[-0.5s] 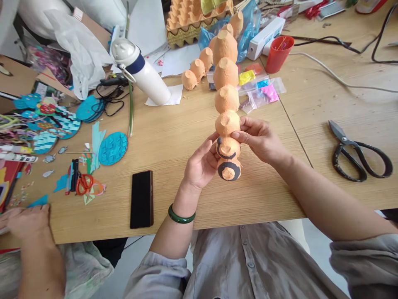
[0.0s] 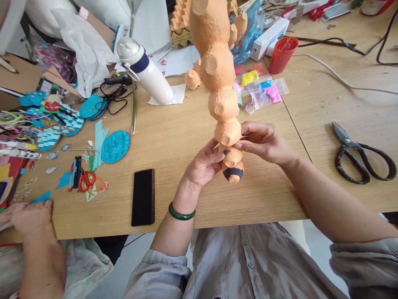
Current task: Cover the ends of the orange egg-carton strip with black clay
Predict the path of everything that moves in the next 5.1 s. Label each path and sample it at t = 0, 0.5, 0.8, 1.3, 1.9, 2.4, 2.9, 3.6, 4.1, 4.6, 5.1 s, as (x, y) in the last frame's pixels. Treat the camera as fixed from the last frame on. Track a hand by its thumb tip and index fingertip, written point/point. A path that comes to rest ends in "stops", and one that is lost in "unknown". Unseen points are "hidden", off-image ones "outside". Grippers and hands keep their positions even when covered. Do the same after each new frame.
orange egg-carton strip with black clay: (226, 117) (227, 117) (222, 121) (221, 125) (233, 120) (235, 117) (237, 114) (243, 110) stops
left hand: (228, 153)/(230, 140) (224, 145)/(231, 139) (227, 149)/(229, 140) (229, 151)/(231, 146) (220, 138)/(225, 136) (227, 142)/(230, 134) (229, 145)/(227, 128) (233, 154)/(227, 125) (231, 149)/(228, 129) (229, 146)/(225, 129) (233, 149)/(229, 126)
right hand: (234, 147)/(233, 142) (235, 147)/(234, 144) (232, 149)/(232, 145) (228, 152)/(229, 147) (225, 143)/(231, 147) (226, 140)/(234, 144) (225, 136)/(237, 138) (231, 127)/(240, 131) (231, 128)/(239, 132) (232, 131)/(238, 134) (233, 126)/(240, 129)

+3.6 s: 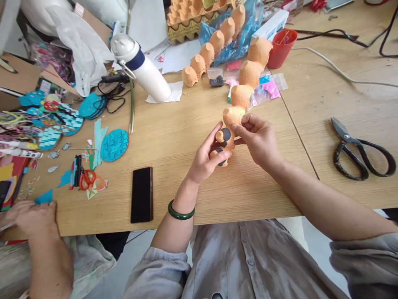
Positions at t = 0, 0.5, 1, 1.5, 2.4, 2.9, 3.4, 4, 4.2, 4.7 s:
orange egg-carton strip with black clay: (238, 106) (237, 108) (236, 108) (235, 106) (236, 104) (239, 103) (234, 105) (234, 109) (232, 111) (231, 113)
left hand: (229, 151)/(224, 122) (227, 146)/(224, 126) (225, 143)/(222, 125) (229, 146)/(225, 123) (228, 147)/(215, 118) (234, 151)/(213, 115) (230, 148)/(233, 143) (228, 142)/(230, 151) (219, 135)/(230, 148) (234, 147)/(235, 146)
right hand: (226, 123)/(237, 127) (226, 124)/(236, 128) (227, 127)/(234, 131) (228, 122)/(236, 126) (231, 125)/(226, 131) (240, 110)/(227, 119) (238, 116)/(229, 126) (235, 128)/(232, 134) (233, 129)/(230, 135) (230, 132)/(229, 137)

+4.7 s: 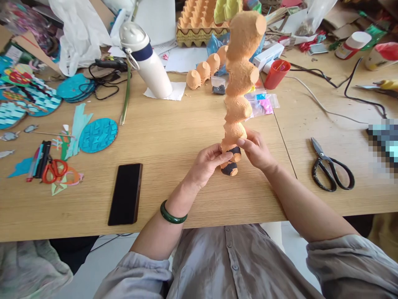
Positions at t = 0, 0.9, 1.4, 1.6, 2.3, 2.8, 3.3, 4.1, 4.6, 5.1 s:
orange egg-carton strip with black clay: (236, 120) (229, 124) (231, 122) (227, 125) (226, 126) (224, 128) (226, 126) stops
left hand: (236, 152)/(234, 151) (236, 150)/(231, 156) (227, 144)/(231, 153) (234, 153)/(232, 156) (232, 147)/(230, 155) (234, 155)/(231, 155) (229, 146)/(232, 154) (233, 151)/(238, 152) (235, 154)/(238, 150) (237, 158)/(236, 151)
right hand: (235, 138)/(230, 142) (226, 144)/(230, 146) (231, 138)/(230, 145) (225, 146)/(231, 148) (233, 136)/(235, 150) (223, 144)/(231, 151) (229, 135)/(235, 148) (238, 129)/(237, 143) (241, 118)/(226, 137) (238, 119)/(228, 137)

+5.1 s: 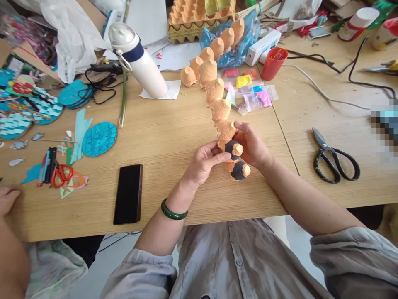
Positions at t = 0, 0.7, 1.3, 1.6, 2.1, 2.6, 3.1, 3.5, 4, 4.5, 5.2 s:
orange egg-carton strip with black clay: (222, 120) (222, 121) (224, 120) (221, 120) (236, 109) (226, 114) (225, 109) (222, 111) (220, 111) (226, 109) (225, 108)
left hand: (232, 153)/(232, 147) (231, 151)/(233, 145) (236, 159)/(237, 143) (227, 147)/(230, 143) (219, 138)/(224, 128) (229, 145)/(228, 128) (224, 144)/(219, 122) (219, 137)/(223, 132) (222, 144)/(223, 130) (225, 147)/(219, 123) (214, 134)/(219, 142)
right hand: (232, 114)/(224, 132) (230, 119)/(229, 131) (236, 109)/(225, 132) (231, 116)/(226, 130) (231, 119)/(231, 128) (225, 128)/(225, 130) (218, 134)/(221, 142) (217, 137)/(222, 146) (219, 135)/(226, 145) (220, 135)/(225, 144) (226, 135)/(224, 138)

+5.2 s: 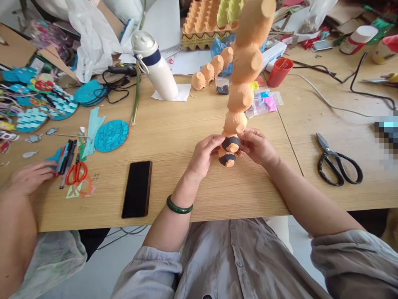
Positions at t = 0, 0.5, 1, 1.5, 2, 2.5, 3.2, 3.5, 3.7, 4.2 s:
orange egg-carton strip with black clay: (237, 110) (242, 113) (235, 119) (236, 120) (240, 119) (243, 116) (246, 120) (244, 120) (243, 119) (242, 122)
left hand: (225, 134)/(228, 142) (231, 137)/(227, 146) (235, 142)/(229, 148) (233, 141)/(230, 151) (231, 140)/(230, 151) (236, 146)/(230, 150) (231, 142)/(226, 152) (228, 138)/(226, 147) (231, 137)/(228, 146) (232, 139)/(223, 150)
right hand: (236, 135)/(234, 138) (237, 135)/(234, 141) (234, 139)/(230, 142) (236, 140)/(231, 143) (232, 145)/(227, 143) (234, 142)/(233, 144) (232, 145)/(229, 144) (243, 128)/(234, 132) (242, 127)/(233, 131) (238, 131)/(228, 134)

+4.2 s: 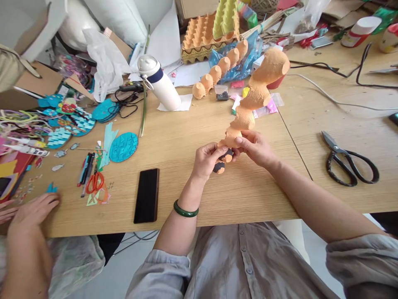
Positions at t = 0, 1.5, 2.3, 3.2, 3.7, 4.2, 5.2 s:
left hand: (231, 145)/(224, 155) (235, 152)/(233, 149) (235, 153)/(234, 152) (235, 156)/(235, 150) (230, 151)/(236, 151) (228, 146)/(232, 152) (230, 146)/(231, 146)
right hand: (235, 137)/(228, 139) (239, 116)/(236, 135) (237, 118)/(237, 138) (237, 119)/(236, 135) (242, 114)/(238, 132) (240, 116)/(237, 131) (241, 116)/(233, 135)

